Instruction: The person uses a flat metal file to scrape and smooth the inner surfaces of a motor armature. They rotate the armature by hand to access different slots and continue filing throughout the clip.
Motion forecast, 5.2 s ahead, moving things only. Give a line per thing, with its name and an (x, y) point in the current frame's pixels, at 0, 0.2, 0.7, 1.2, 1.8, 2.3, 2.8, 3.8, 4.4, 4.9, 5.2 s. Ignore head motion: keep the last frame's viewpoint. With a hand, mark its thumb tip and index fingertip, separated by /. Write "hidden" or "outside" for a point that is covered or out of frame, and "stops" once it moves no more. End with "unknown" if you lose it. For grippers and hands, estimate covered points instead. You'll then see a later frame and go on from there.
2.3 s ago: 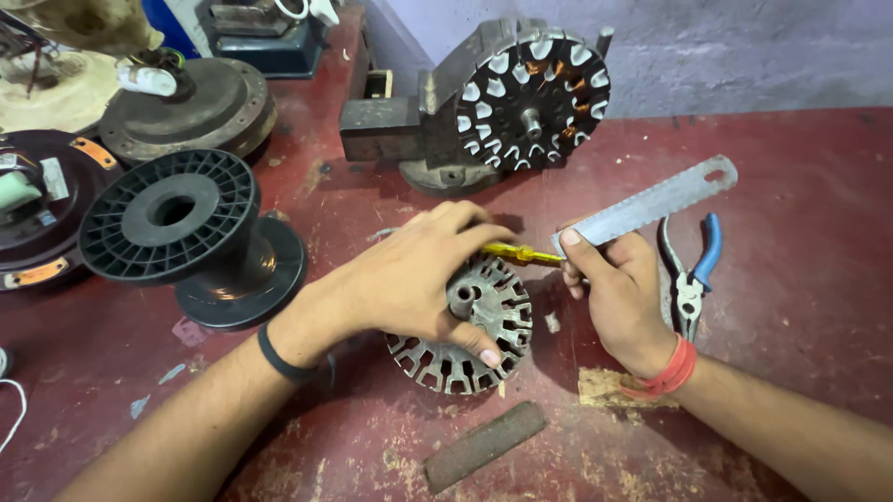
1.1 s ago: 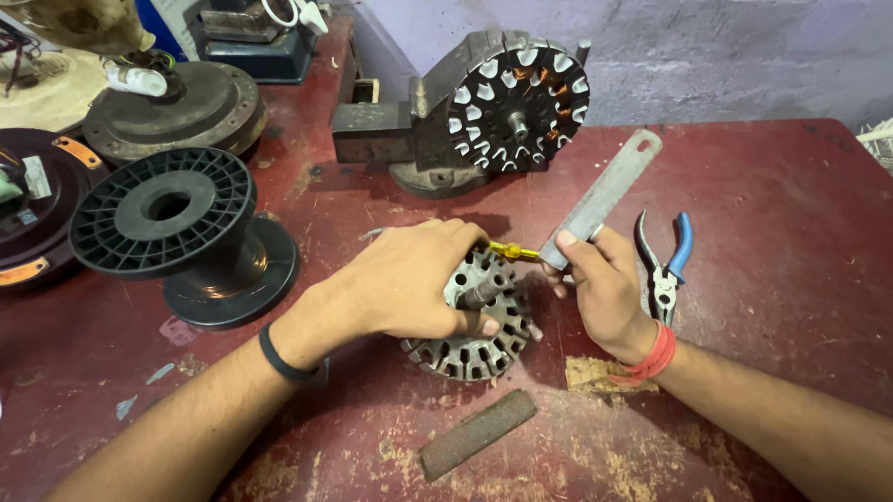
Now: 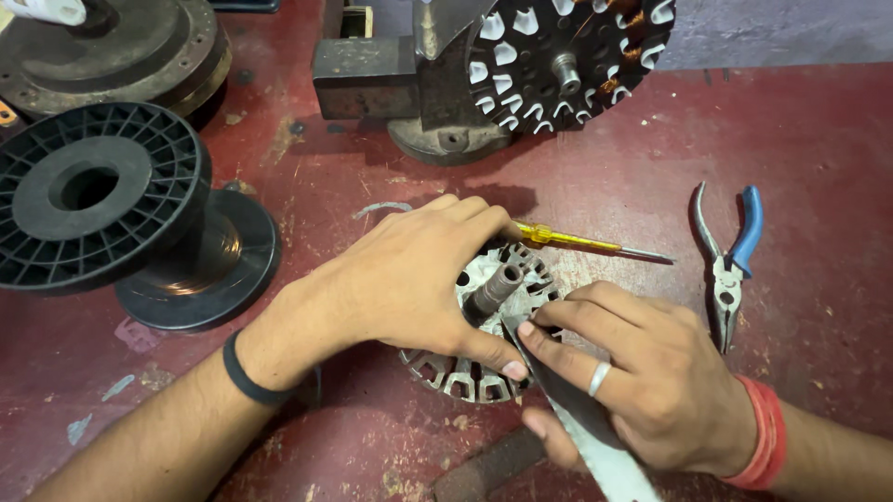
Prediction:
flat metal hacksaw blade: (583, 418) (597, 411) (566, 420) (565, 422) (566, 412) (566, 425) (564, 415) (583, 409) (584, 412) (580, 398) (580, 393)
right hand: (529, 405)/(527, 327) (547, 371)/(533, 332) (525, 423)/(529, 338) (533, 401)/(523, 338) (532, 388)/(516, 321) (536, 399)/(522, 334) (522, 403)/(522, 327) (529, 372)/(539, 351) (533, 373)/(543, 357) (530, 362)/(538, 341) (535, 359)/(539, 336)

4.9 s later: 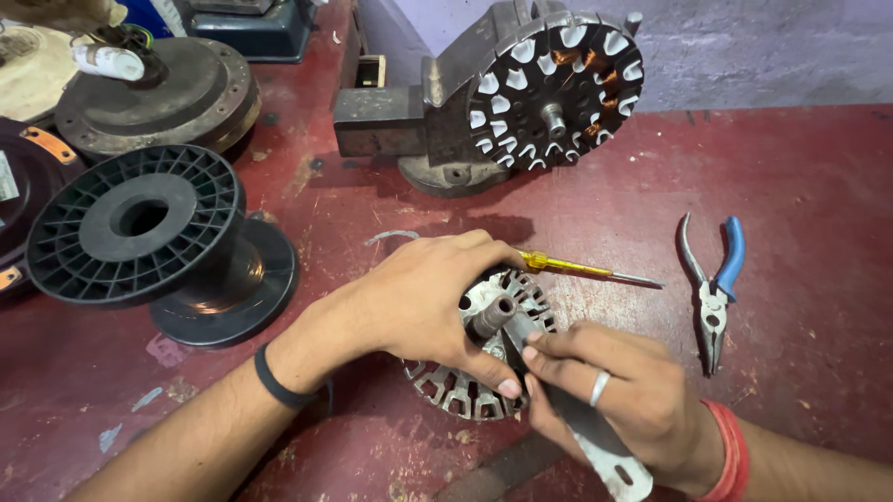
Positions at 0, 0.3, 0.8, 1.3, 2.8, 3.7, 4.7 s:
flat metal hacksaw blade: (576, 410) (577, 406) (576, 399) (582, 424) (578, 393) (575, 384) (583, 402)
right hand: (531, 377)/(537, 357) (535, 375)/(538, 352) (535, 378)/(539, 352) (534, 393)/(540, 378) (535, 375)/(536, 347) (531, 375)/(532, 340) (542, 379)/(546, 353)

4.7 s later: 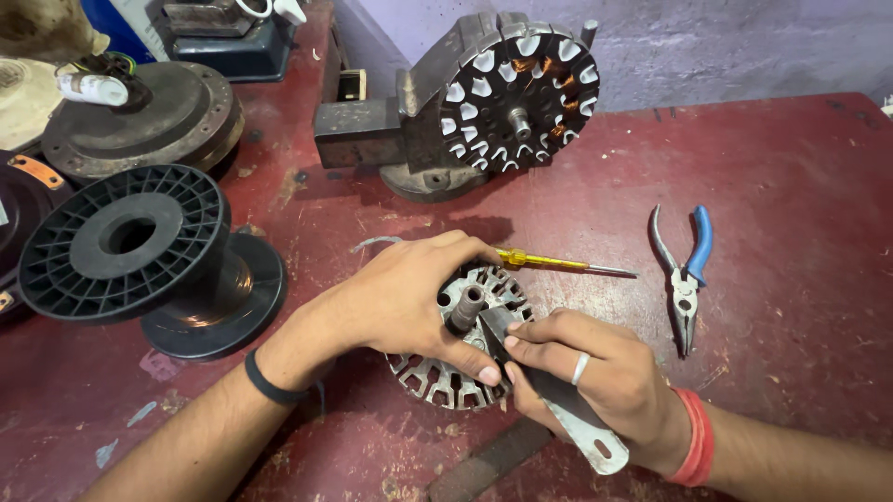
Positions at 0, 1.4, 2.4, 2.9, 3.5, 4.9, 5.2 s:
flat metal hacksaw blade: (553, 390) (547, 384) (585, 280) (581, 279) (594, 270) (553, 372) (553, 381)
right hand: (515, 370)/(515, 345) (508, 365)/(506, 337) (578, 254)/(556, 268) (578, 249)/(550, 268) (584, 243)/(551, 247) (512, 366)/(497, 323) (510, 362)/(495, 326)

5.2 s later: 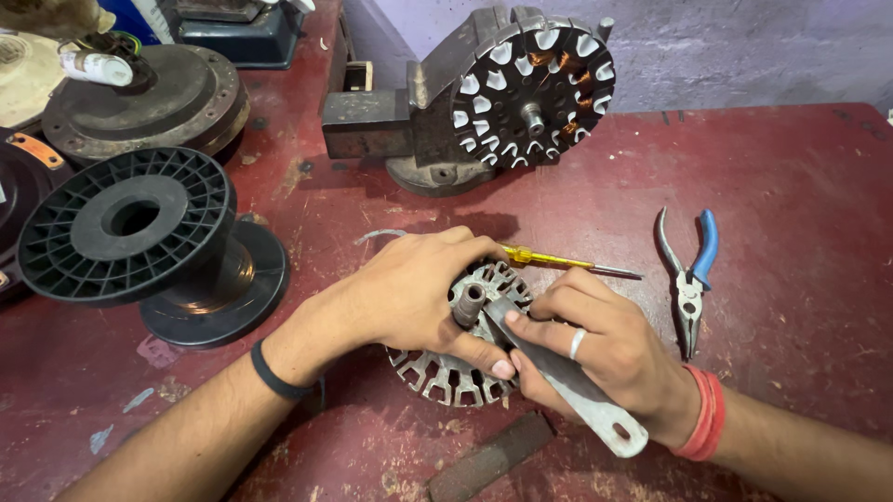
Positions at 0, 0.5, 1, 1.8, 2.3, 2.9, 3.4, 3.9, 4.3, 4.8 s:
flat metal hacksaw blade: (564, 376) (568, 382) (647, 254) (598, 257) (608, 271) (596, 236) (594, 235) (580, 241) (587, 234) (564, 308)
left hand: (500, 380)/(496, 260) (504, 383)/(496, 263) (519, 374)/(495, 252) (523, 378)/(492, 252) (519, 376)/(473, 266) (516, 379)/(516, 257) (519, 380)/(518, 258) (516, 381)/(514, 257) (516, 379)/(514, 256) (521, 378)/(507, 258)
right hand: (520, 358)/(507, 320) (523, 357)/(510, 320) (594, 249)/(588, 242) (557, 271)/(541, 263) (540, 289)/(538, 255) (550, 252)/(536, 284) (537, 272)/(531, 296) (524, 278)/(516, 292) (526, 269)/(516, 280) (534, 311)/(536, 292)

